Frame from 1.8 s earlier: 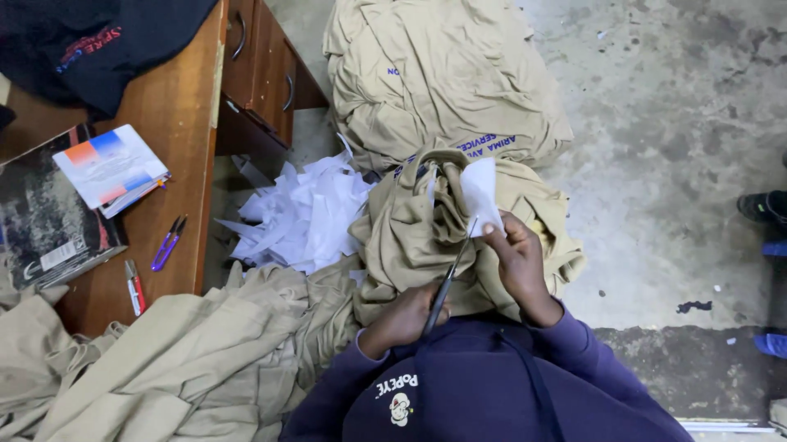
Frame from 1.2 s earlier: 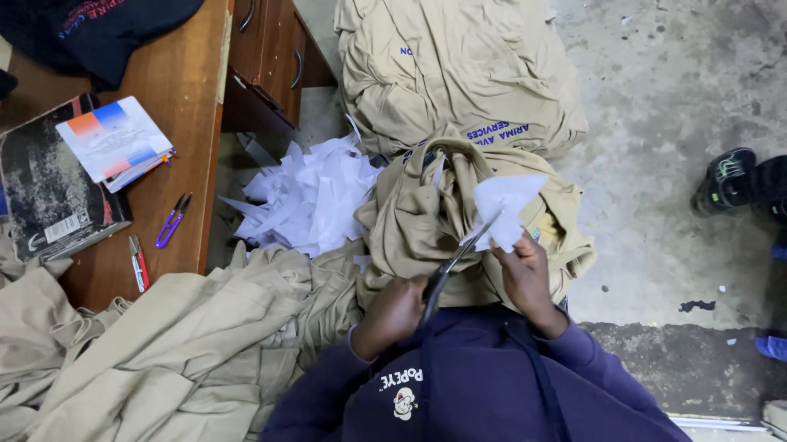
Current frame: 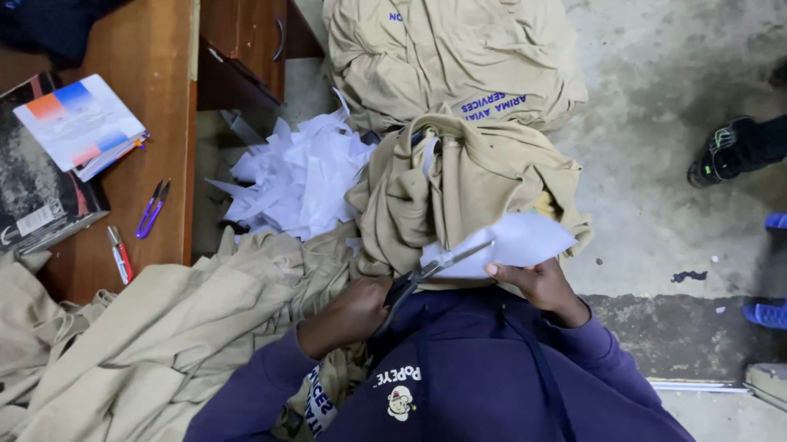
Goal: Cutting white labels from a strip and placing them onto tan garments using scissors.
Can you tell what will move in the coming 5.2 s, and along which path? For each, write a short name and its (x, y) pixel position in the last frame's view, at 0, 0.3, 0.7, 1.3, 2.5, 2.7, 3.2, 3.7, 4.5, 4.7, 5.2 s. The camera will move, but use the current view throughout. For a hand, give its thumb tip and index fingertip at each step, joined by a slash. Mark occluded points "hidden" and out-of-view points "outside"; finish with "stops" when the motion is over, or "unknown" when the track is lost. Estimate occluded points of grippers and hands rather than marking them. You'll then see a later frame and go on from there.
large black-handled scissors: (424, 273) (418, 288) (423, 276) (430, 274) (427, 271) (429, 268) (423, 268) (423, 266) (310, 160) (355, 131) (367, 124)
white backing piece: (510, 243) (513, 248) (510, 248) (501, 256) (480, 263) (473, 261) (455, 260) (428, 253) (327, 195) hidden hidden
left hand: (392, 296)/(374, 305) (382, 305)/(393, 282) (390, 298)/(374, 307) (395, 296)/(386, 297) (388, 303)/(382, 294) (395, 302)/(389, 289) (394, 302)/(387, 287) (407, 296)/(396, 301) (305, 183)/(296, 171) (354, 161)/(338, 149) (392, 181)/(391, 169)
right hand: (491, 260)/(491, 261) (510, 261)/(503, 249) (503, 269)/(495, 256) (484, 283)/(478, 276) (493, 262)/(486, 255) (488, 268)/(483, 257) (463, 277)/(457, 271) (452, 284)/(443, 268) (452, 246)/(451, 231) (464, 243)/(462, 229) (474, 202)/(478, 200)

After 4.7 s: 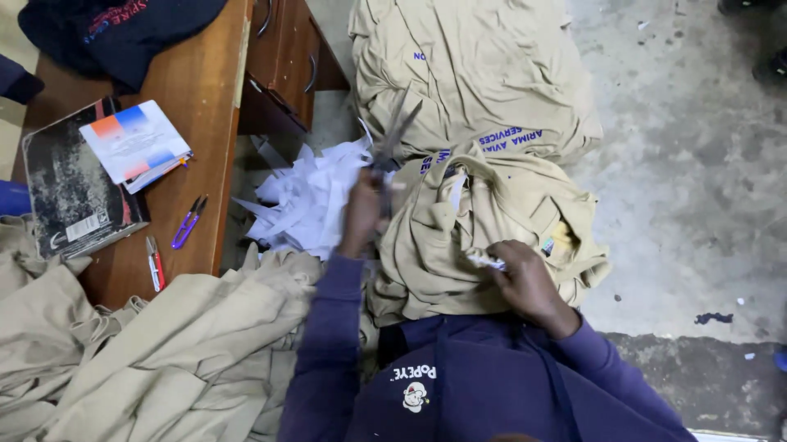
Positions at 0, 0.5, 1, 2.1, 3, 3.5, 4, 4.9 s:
large black-handled scissors: (385, 157) (396, 151) (482, 233) (450, 219) (353, 168) (328, 156) (382, 144) (420, 262)
tan polo shirt with blue lettering: (467, 233) (466, 224) (476, 213) (482, 239) (489, 242) (483, 242) (481, 239) (470, 224)
long white backing strip: hidden hidden hidden hidden (495, 253) (463, 247) (483, 207) (471, 169)
left hand: (382, 184)/(368, 173) (417, 206)/(416, 194) (493, 288)/(500, 272) (469, 220)/(466, 225) (401, 214)/(390, 206) (378, 196)/(366, 188) (407, 161)/(388, 154) (421, 288)/(420, 302)
right hand: (484, 269)/(484, 255) (494, 229)/(499, 228) (476, 239)/(487, 236) (507, 194)/(516, 199) (630, 201)/(631, 179) (561, 265)/(537, 252) (555, 266)/(542, 252) (477, 245)/(465, 243)

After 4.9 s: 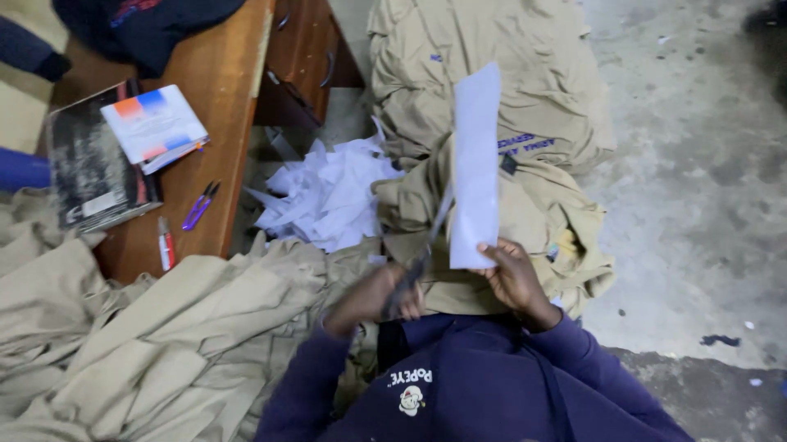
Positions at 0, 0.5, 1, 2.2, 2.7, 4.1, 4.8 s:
large black-handled scissors: (421, 260) (429, 282) (441, 270) (386, 185) (347, 196) (389, 230) (442, 287)
tan polo shirt with blue lettering: (473, 227) (467, 221) (463, 226) (482, 243) (475, 230) stops
long white backing strip: (476, 172) (478, 166) (458, 178) (462, 202) (376, 187) (293, 203) (293, 203)
long white backing strip: hidden hidden hidden hidden hidden (494, 223) (493, 198)
left hand: (421, 286)/(419, 300) (427, 333)/(426, 335) (453, 315)/(456, 320) (409, 194)/(410, 193) (385, 215)/(367, 202) (414, 235)/(399, 234) (436, 325)/(424, 325)
right hand: (479, 248)/(467, 245) (470, 230)/(469, 239) (462, 265)/(461, 272) (481, 284)/(474, 292) (479, 275)/(481, 275) (465, 244)/(468, 223) (486, 214)/(484, 220)

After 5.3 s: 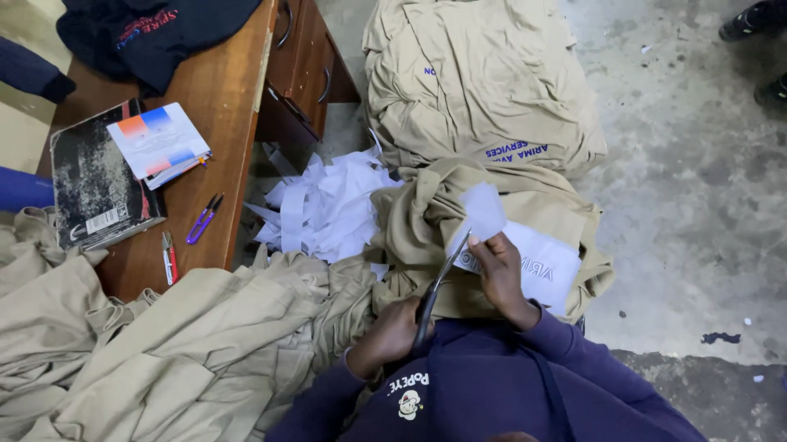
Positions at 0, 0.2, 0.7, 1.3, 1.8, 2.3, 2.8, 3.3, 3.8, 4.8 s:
large black-handled scissors: (437, 285) (439, 280) (441, 267) (405, 301) (432, 306) (448, 313) (457, 302) (479, 301) (479, 302) (486, 300)
tan polo shirt with blue lettering: (480, 233) (479, 233) (483, 233) (481, 231) (489, 226) (496, 232) stops
long white backing strip: (486, 215) (489, 219) (519, 241) (540, 263) (540, 271) (539, 285) (526, 295) (553, 277) (537, 295) (534, 291)
left hand: (433, 320)/(424, 321) (438, 311)/(425, 315) (426, 303)/(420, 299) (367, 327)/(364, 314) (402, 328)/(391, 331) (427, 328)/(419, 334) (435, 322)/(421, 328) (452, 331)/(444, 327) (457, 337)/(443, 326) (462, 326)/(457, 319)
right hand: (472, 234)/(471, 242) (472, 244)/(469, 249) (463, 265)/(461, 263) (492, 258)/(487, 262) (506, 288)/(503, 291) (477, 312)/(474, 309) (514, 325)/(519, 288) (539, 295)/(539, 294) (541, 304)/(540, 301) (534, 299)/(538, 292)

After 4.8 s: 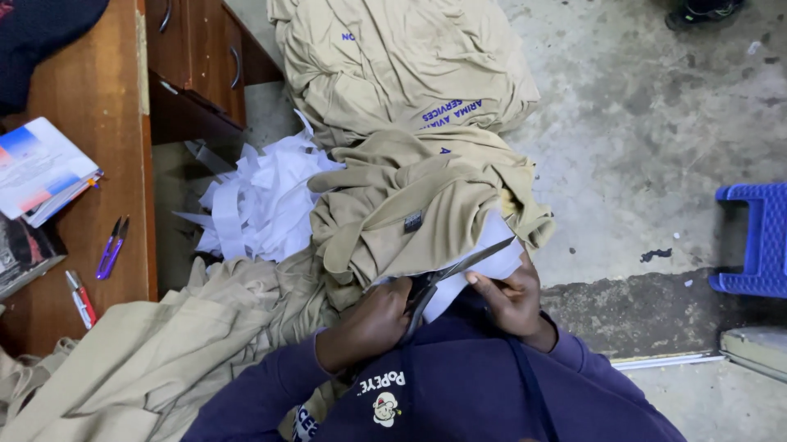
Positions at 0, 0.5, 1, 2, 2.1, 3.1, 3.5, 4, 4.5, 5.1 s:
large black-handled scissors: (433, 279) (411, 274) (398, 289) (396, 208) (436, 208) (332, 287) (292, 283) (262, 222) (232, 160) (418, 152)
tan polo shirt with blue lettering: (424, 215) (421, 210) (409, 212) (425, 205) (419, 215) (314, 387) (320, 377) (311, 330) (311, 330) hidden
long white backing strip: (473, 264) (454, 268) (438, 277) (454, 313) (503, 302) (430, 321) (419, 223) (300, 227) (329, 278) (329, 278)
left hand: (413, 310)/(408, 303) (377, 309)/(371, 296) (361, 329)/(360, 316) (402, 250)/(385, 232) (453, 255)/(426, 216) (346, 306)/(342, 307) (300, 276)/(308, 285) (273, 221)/(282, 226) (280, 178)/(269, 182) (457, 206)/(453, 190)
right hand: (475, 272)/(477, 264) (482, 269)/(485, 274) (440, 295)/(439, 293) (482, 276)/(490, 286) (545, 247)/(545, 244) (393, 335)/(365, 322) (455, 174)/(458, 174) (481, 180)/(485, 183) (487, 175)/(491, 169) (479, 225)/(471, 216)

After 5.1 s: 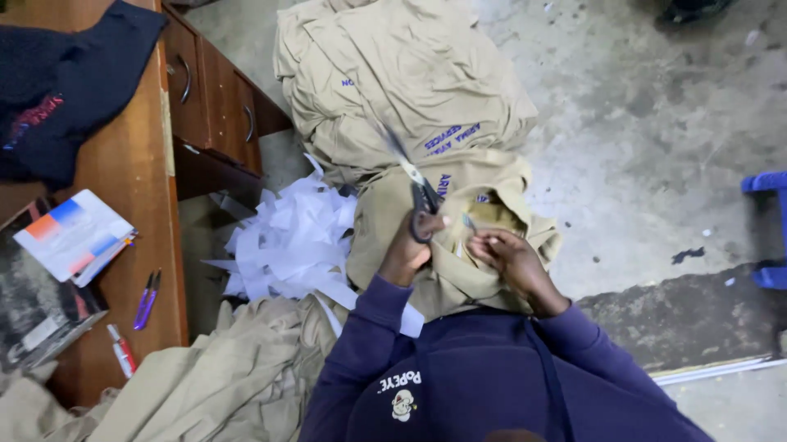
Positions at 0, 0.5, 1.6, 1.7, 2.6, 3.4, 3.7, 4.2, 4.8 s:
large black-handled scissors: (418, 180) (437, 232) (379, 225) (389, 217) (389, 231) (458, 240) (485, 265) (491, 277) (389, 346)
tan polo shirt with yellow inner yoke: (455, 233) (444, 236) (454, 231) (451, 226) (457, 228) (432, 229) (428, 230) (450, 220) (443, 225)
left hand: (461, 228)/(456, 212) (459, 301)/(457, 278) (395, 246)/(380, 228) (392, 250)/(377, 231) (411, 255)/(392, 243) (435, 261)/(430, 254) (449, 281)/(447, 265) (461, 297)/(449, 274) (374, 386)/(370, 395)
right hand: (488, 243)/(479, 235) (436, 258)/(437, 230) (553, 113)/(554, 121) (534, 126)/(537, 129) (431, 235)/(434, 232) (465, 151)/(457, 125) (492, 133)/(495, 145) (439, 252)/(439, 261) (450, 241)/(450, 248)

